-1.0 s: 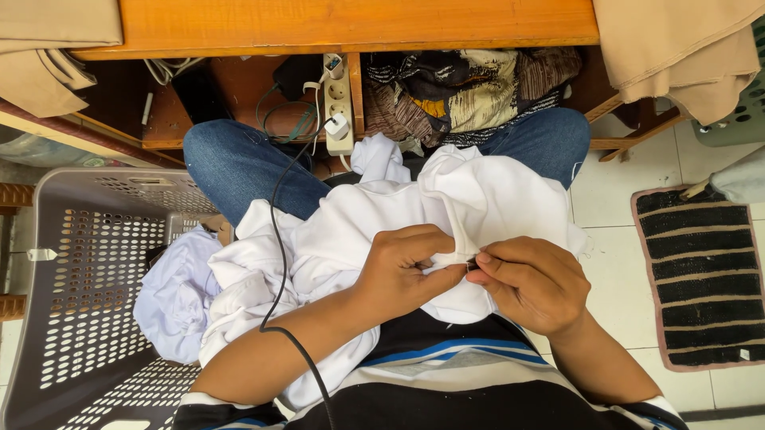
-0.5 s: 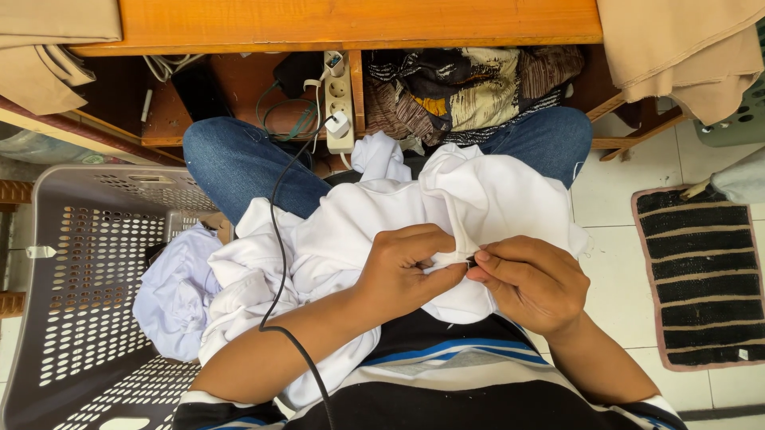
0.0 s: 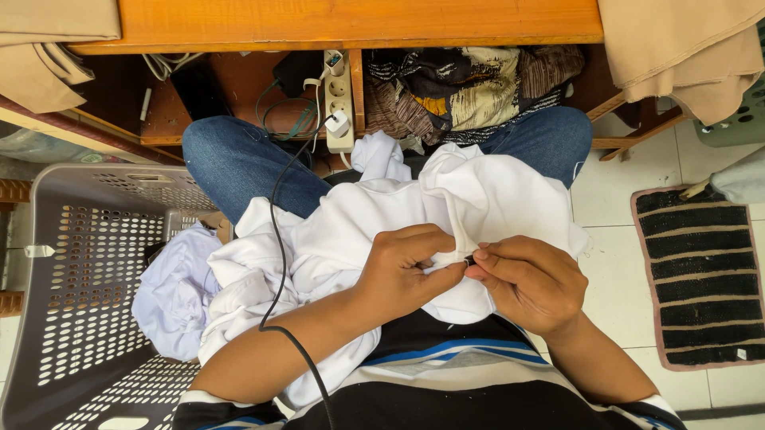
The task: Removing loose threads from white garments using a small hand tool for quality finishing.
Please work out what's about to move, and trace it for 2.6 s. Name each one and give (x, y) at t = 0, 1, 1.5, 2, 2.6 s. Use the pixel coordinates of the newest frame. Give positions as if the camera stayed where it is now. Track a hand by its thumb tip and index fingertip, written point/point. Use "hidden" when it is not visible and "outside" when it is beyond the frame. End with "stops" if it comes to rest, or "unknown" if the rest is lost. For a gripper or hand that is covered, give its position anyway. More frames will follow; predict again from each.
small black thread snips: (472, 260) (519, 286) (549, 257) (510, 260) (515, 254)
left hand: (463, 257)/(462, 257) (466, 262)/(465, 257) (463, 257)/(461, 254) (449, 241)/(459, 248) (450, 236)/(444, 258)
right hand: (471, 259)/(478, 256) (467, 261)/(470, 248) (539, 247)/(521, 269) (461, 256)/(473, 253) (480, 239)/(476, 254)

